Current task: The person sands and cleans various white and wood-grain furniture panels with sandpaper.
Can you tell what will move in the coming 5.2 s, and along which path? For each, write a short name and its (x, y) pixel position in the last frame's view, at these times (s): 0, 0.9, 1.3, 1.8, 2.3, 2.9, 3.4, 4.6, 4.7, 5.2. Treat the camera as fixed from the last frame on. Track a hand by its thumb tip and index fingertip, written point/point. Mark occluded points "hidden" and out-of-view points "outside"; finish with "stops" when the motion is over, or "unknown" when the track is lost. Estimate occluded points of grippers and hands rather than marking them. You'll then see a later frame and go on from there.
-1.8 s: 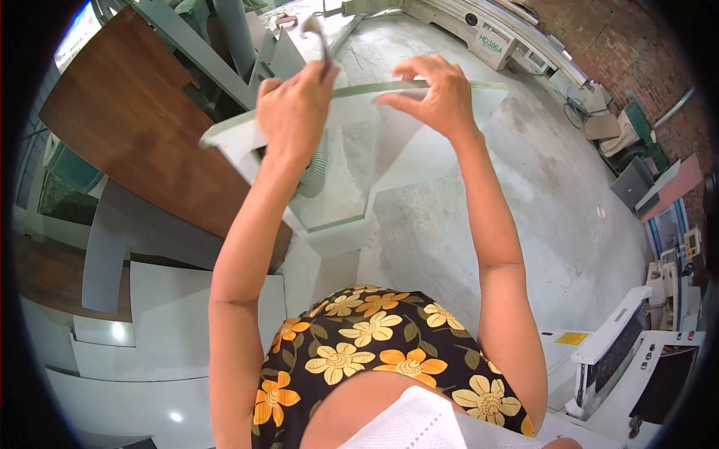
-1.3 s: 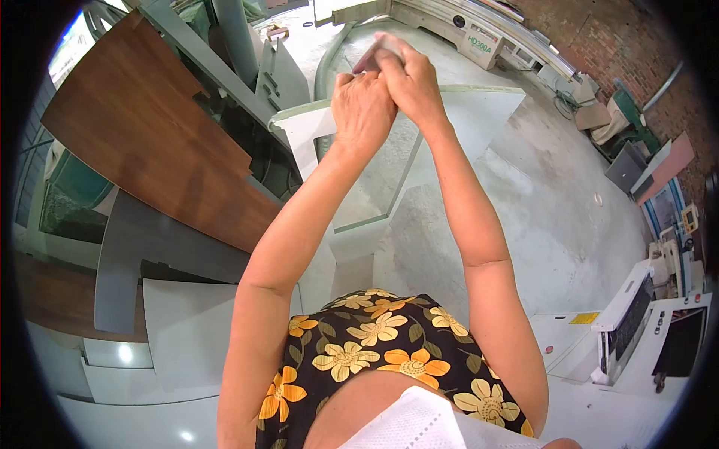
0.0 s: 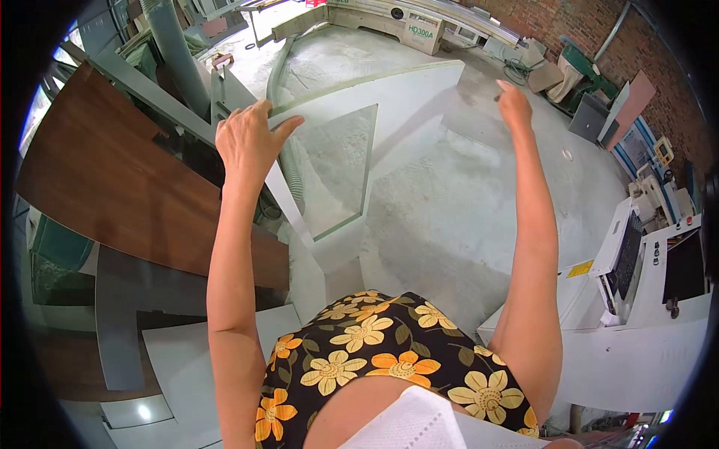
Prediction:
white panel with rectangular cutout: (391, 135) (410, 129) (394, 131) (392, 138) (406, 142) (417, 151) (419, 151) (427, 134) (433, 126) (435, 123)
folded maroon sandpaper: (499, 97) (391, 191) (427, 111) (369, 225) (317, 165) (336, 229) (365, 219) (403, 140) (404, 131) (412, 130)
left hand: (299, 121)/(265, 116) (312, 107)/(278, 100) (305, 105)/(269, 97) (310, 106)/(275, 94) (328, 105)/(294, 103) (345, 117)/(312, 115) (350, 120)/(317, 114) (347, 127)/(310, 121) (349, 126)/(312, 124) (352, 127)/(314, 125)
right hand: (505, 93)/(498, 80) (396, 191)/(395, 186) (428, 125)/(437, 101) (375, 224)/(370, 212) (324, 176)/(318, 153) (343, 228)/(336, 219) (365, 223)/(361, 217) (405, 135)/(399, 134) (405, 126)/(406, 125) (410, 127)/(428, 129)

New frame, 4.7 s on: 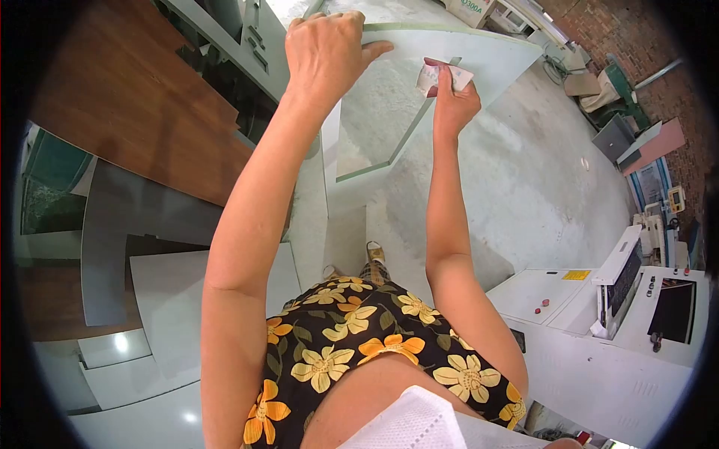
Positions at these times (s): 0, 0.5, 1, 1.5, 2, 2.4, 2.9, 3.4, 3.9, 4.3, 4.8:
white panel with rectangular cutout: (481, 70) (485, 65) (468, 98) (462, 95) (463, 82) (451, 76) (434, 73) (423, 75) (422, 63) (420, 63) (430, 56)
folded maroon sandpaper: (442, 76) (450, 78) (392, 171) (503, 126) (507, 78) (457, 128) (402, 135) (393, 181) (492, 58) (486, 6) (490, 16)
left hand: (388, 48)/(346, 37) (391, 49)/(350, 38) (396, 52)/(354, 42) (385, 44)/(346, 26) (371, 31)/(332, 16) (353, 23)/(318, 22) (338, 22)/(311, 24) (326, 19)/(302, 21) (311, 15)/(289, 14) (317, 14)/(286, 14) (323, 15)/(291, 13)
right hand: (445, 70)/(444, 71) (448, 75)/(467, 82) (397, 163)/(402, 168) (510, 132)/(511, 125) (507, 81)/(506, 71) (462, 131)/(453, 124) (406, 145)/(407, 125) (397, 179)/(392, 173) (501, 67)/(498, 55) (488, 5)/outside (508, 24)/(492, 9)

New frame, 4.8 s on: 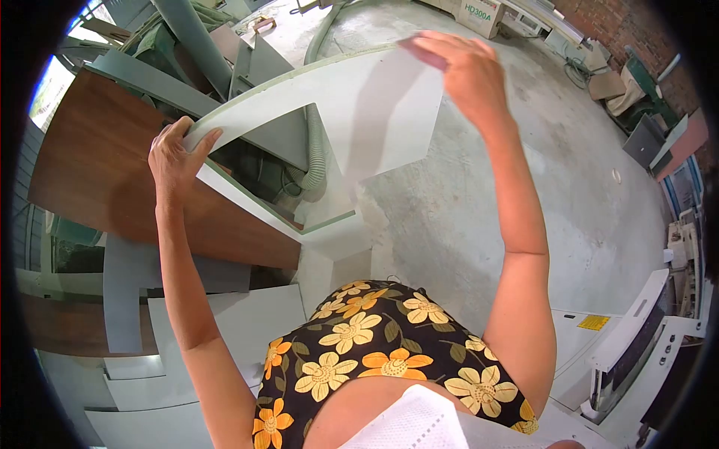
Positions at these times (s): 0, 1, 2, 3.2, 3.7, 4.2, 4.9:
white panel with rectangular cutout: (357, 129) (283, 174) (187, 273) (170, 290) (169, 276) (180, 301) (175, 280)
folded maroon sandpaper: (422, 52) (429, 90) (192, 207) (174, 216) (200, 245) (159, 277) (157, 205)
left hand: (218, 131)/(193, 137) (160, 181)/(144, 177) (119, 217)/(113, 223) (101, 292)/(107, 266) (100, 279)/(110, 256) (102, 279)/(111, 259) (106, 294)/(113, 271)
right hand: (451, 56)/(425, 40) (419, 78)/(403, 70) (182, 228)/(179, 186) (187, 210)/(178, 201) (215, 245)/(198, 236) (185, 277)/(153, 275) (179, 210)/(153, 204)

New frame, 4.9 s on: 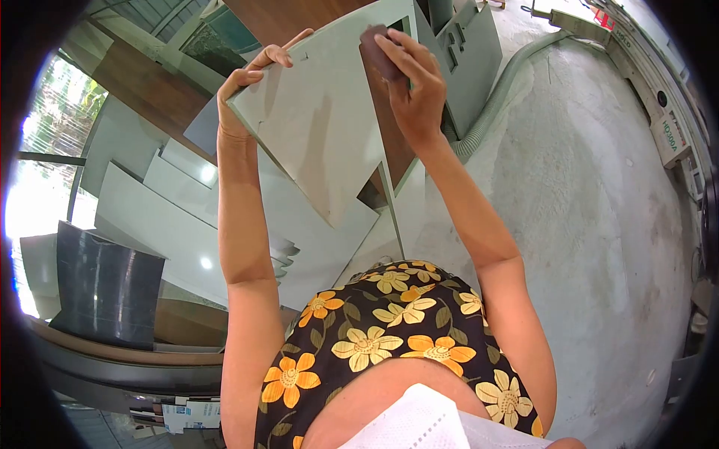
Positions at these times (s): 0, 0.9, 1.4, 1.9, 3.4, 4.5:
white panel with rectangular cutout: (343, 123) (350, 122) (344, 116) (341, 108) hidden (384, 116)
folded maroon sandpaper: (380, 51) (361, 67) (402, 121) (354, 139) (364, 169) (430, 172)
left hand: (253, 75)/(282, 63) (278, 44)/(309, 38) (268, 50)/(298, 41) (267, 48)/(299, 39) unknown
right hand: (395, 73)/(380, 45) (369, 91)/(363, 71) (416, 134)/(408, 116) (366, 166)/(356, 149) (377, 198)/(363, 184) (436, 174)/(429, 162)

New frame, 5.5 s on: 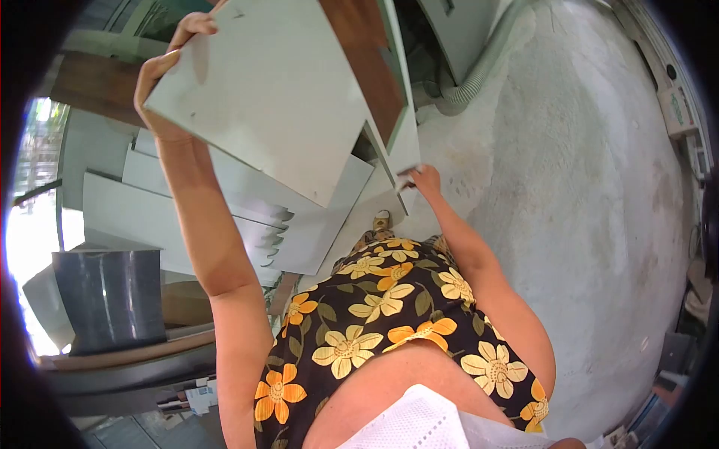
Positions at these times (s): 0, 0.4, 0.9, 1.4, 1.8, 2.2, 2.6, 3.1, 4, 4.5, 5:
white panel with rectangular cutout: (315, 90) (291, 103) (371, 107) (397, 91) (440, 99) (393, 92) (343, 71) (301, 54) (324, 14) (322, 11) (318, 13)
folded maroon sandpaper: (409, 176) (422, 136) (401, 137) (492, 94) (515, 98) (502, 91) (438, 25) outside outside outside outside
left hand: (156, 59)/(199, 31) (212, 30)/(222, 24) outside (444, 56)/(410, 3) (279, 96)/(245, 94) (245, 87)/(259, 85) (227, 107)/(238, 105) (203, 123)/(211, 121) (232, 50)/(238, 59) (232, 39)/(233, 56) (246, 50)/(238, 62)
right hand: (413, 171)/(416, 168) (436, 125)/(427, 123) (421, 126)/(413, 118) (490, 89)/(482, 76) (537, 103)/(536, 94) (522, 91)/(526, 80) (445, 14)/(454, 1) outside outside outside outside

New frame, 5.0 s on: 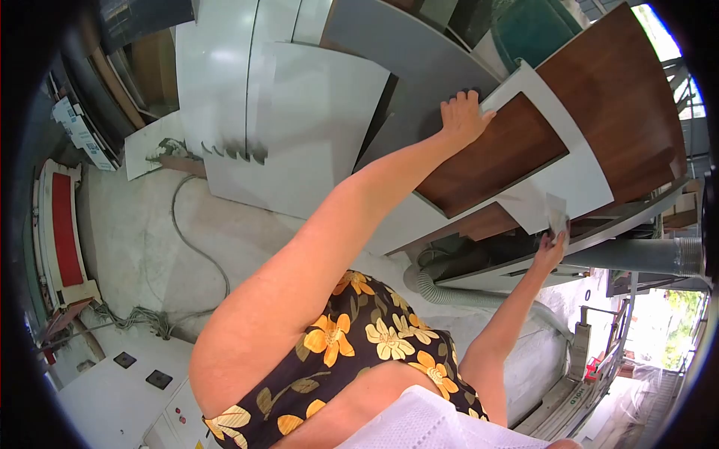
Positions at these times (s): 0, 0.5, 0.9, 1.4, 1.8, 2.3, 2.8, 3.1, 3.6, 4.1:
folded maroon sandpaper: (556, 213) (432, 307) (402, 291) (384, 297) (364, 330) (337, 269) (318, 313) (311, 305) (305, 305) (305, 302)
left hand: (492, 116)/(474, 101) (321, 211)/(316, 202) (271, 228)/(264, 228) (246, 251)/(242, 258) (253, 219)/(248, 219) (270, 123)/(269, 120) (310, 60)/(311, 42) (305, 61)/(310, 50) (302, 63)/(309, 52) (300, 65)/(306, 51)
right hand: (564, 233)/(564, 227) (433, 307)/(434, 305) (408, 289)/(409, 289) (387, 295)/(388, 298) (362, 325)/(363, 330) (341, 268)/(343, 274) (322, 310)/(322, 314) (316, 304)/(317, 309) (311, 304)/(312, 309) (310, 300)/(312, 307)

